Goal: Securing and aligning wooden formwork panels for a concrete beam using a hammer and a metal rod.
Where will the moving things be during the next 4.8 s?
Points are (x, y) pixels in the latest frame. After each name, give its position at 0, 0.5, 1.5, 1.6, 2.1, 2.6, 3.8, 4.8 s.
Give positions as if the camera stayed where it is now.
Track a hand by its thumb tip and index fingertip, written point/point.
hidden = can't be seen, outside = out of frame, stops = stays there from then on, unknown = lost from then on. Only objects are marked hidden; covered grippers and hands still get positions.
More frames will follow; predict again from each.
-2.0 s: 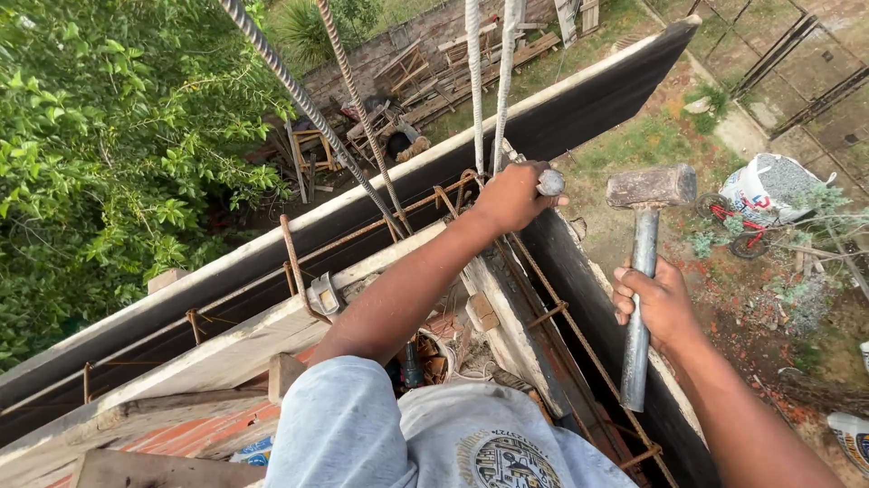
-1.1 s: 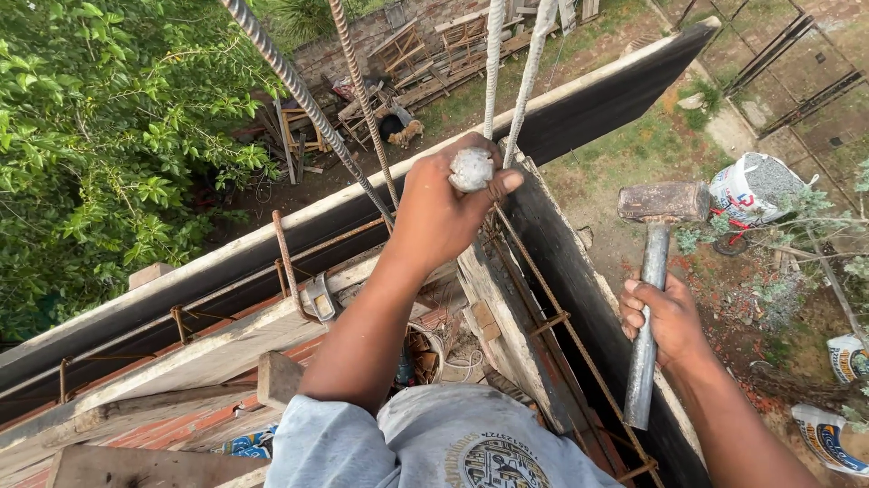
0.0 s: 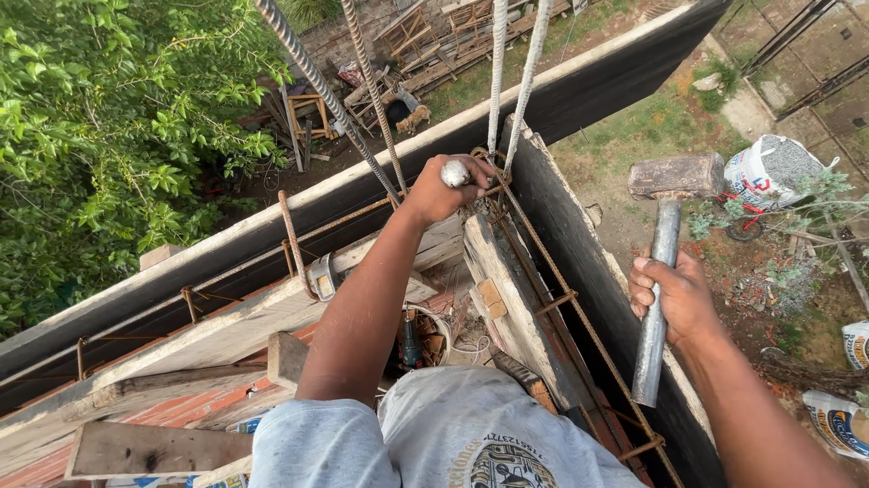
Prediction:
sledge hammer with metal pipe handle: (664, 252) (645, 263) (544, 199) (520, 201) (523, 181) (629, 296) (613, 456) (593, 389)
steel chisel rod: (459, 179) (476, 172) (473, 159) (472, 162) (469, 181) (451, 154) (569, 225) (733, 265)
left hand: (481, 197)/(485, 186) (492, 196)/(494, 186) (481, 195)/(488, 189) (485, 187)/(492, 181) (493, 203)/(491, 190) (468, 117)/(458, 140) (567, 246)/(518, 249) (567, 258)/(583, 210)
right hand: (635, 263)/(648, 259) (619, 275)/(628, 284) (522, 197)/(545, 217) (515, 208)/(531, 197) (519, 191)/(518, 197) (620, 291)/(615, 307) (599, 457)/(601, 409) (692, 263)/(703, 286)

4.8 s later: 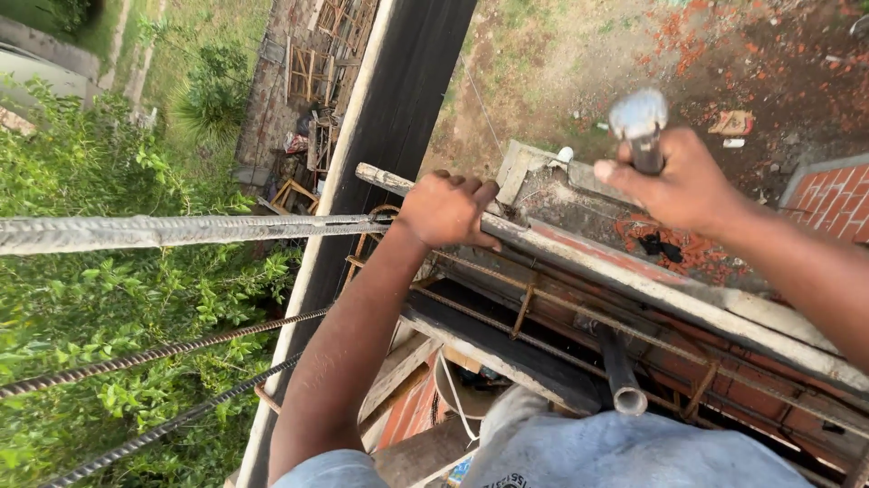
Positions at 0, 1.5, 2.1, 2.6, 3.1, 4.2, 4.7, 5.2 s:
steel chisel rod: (645, 149) (445, 307) (476, 258) (517, 167) (629, 58) (425, 200) (392, 219) (404, 195)
left hand: (501, 252)/(482, 194) (480, 165)/(473, 164) (461, 171)/(470, 158) (474, 160)/(481, 155) (464, 173)/(457, 173) (568, 215)/(558, 186) (575, 210)/(558, 200) (580, 206)/(569, 191)
right hand: (607, 176)/(633, 192) (440, 339)/(480, 325) (461, 283)/(462, 265) (567, 47)/(558, 89) (660, 51)/(724, 89) (427, 215)/(413, 210) (380, 193)/(374, 211) (405, 201)/(395, 218)

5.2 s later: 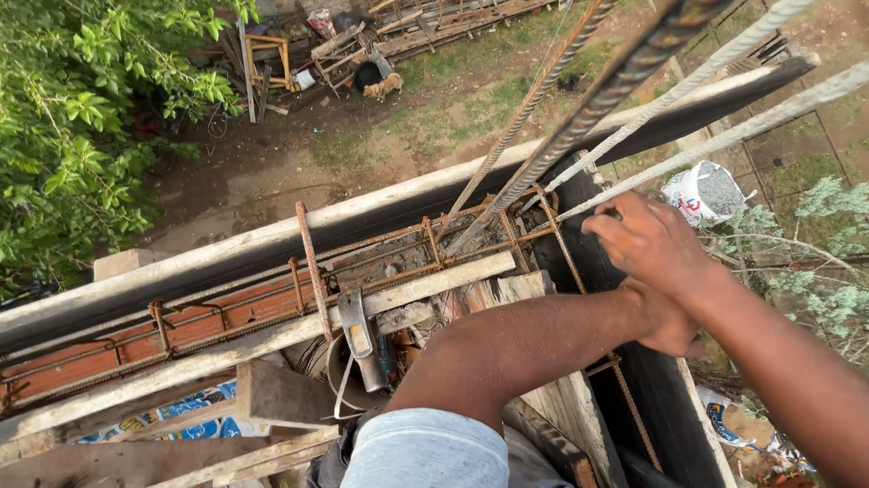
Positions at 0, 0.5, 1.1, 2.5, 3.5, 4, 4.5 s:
steel chisel rod: (618, 221) (706, 196) (574, 152) (802, 165) (698, 272) (709, 264) hidden
left hand: (708, 350)/(684, 328) (701, 350)/(654, 327) (707, 349)/(663, 321) (683, 329)/(640, 309) (673, 277)/(622, 278) (678, 282)/(630, 283) (659, 286)/(639, 259)
right hand: (606, 223)/(587, 226) (725, 188)/(768, 234) (578, 146)/(577, 145) outside (738, 260)/(721, 257) (755, 239)/(752, 239) unknown

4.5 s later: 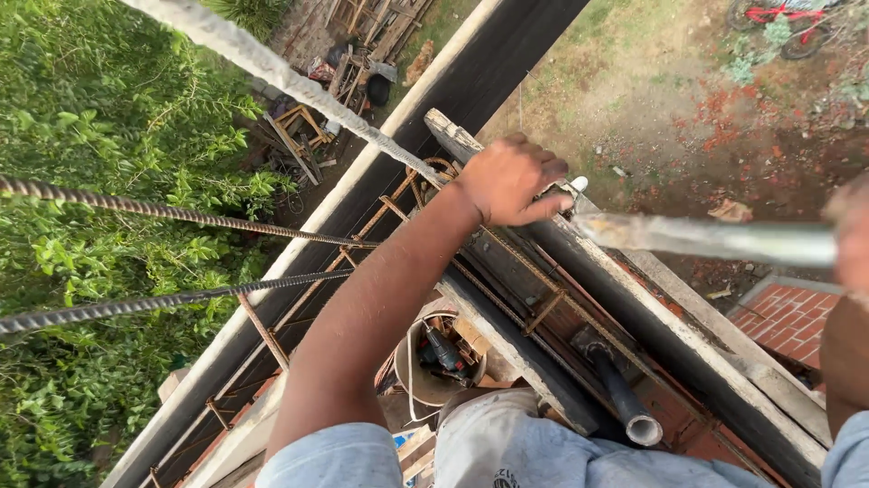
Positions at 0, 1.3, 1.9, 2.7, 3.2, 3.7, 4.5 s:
steel chisel rod: hidden (507, 210) (501, 211) (631, 172) (699, 151) (706, 143) (663, 163)
left hand: (570, 202)/(556, 178) (526, 94)/(524, 112) (526, 103)/(522, 108) (512, 120)/(520, 119) (502, 144)/(507, 154) (517, 136)/(492, 142) (506, 146)/(490, 160)

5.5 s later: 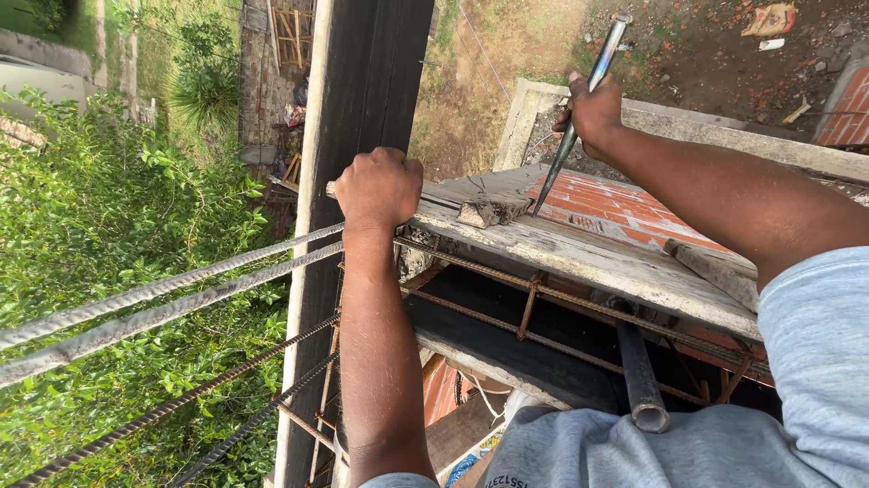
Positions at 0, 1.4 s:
steel chisel rod: (578, 117) (625, 246)
right hand: (574, 75)/(583, 82) (636, 263)/(627, 245)

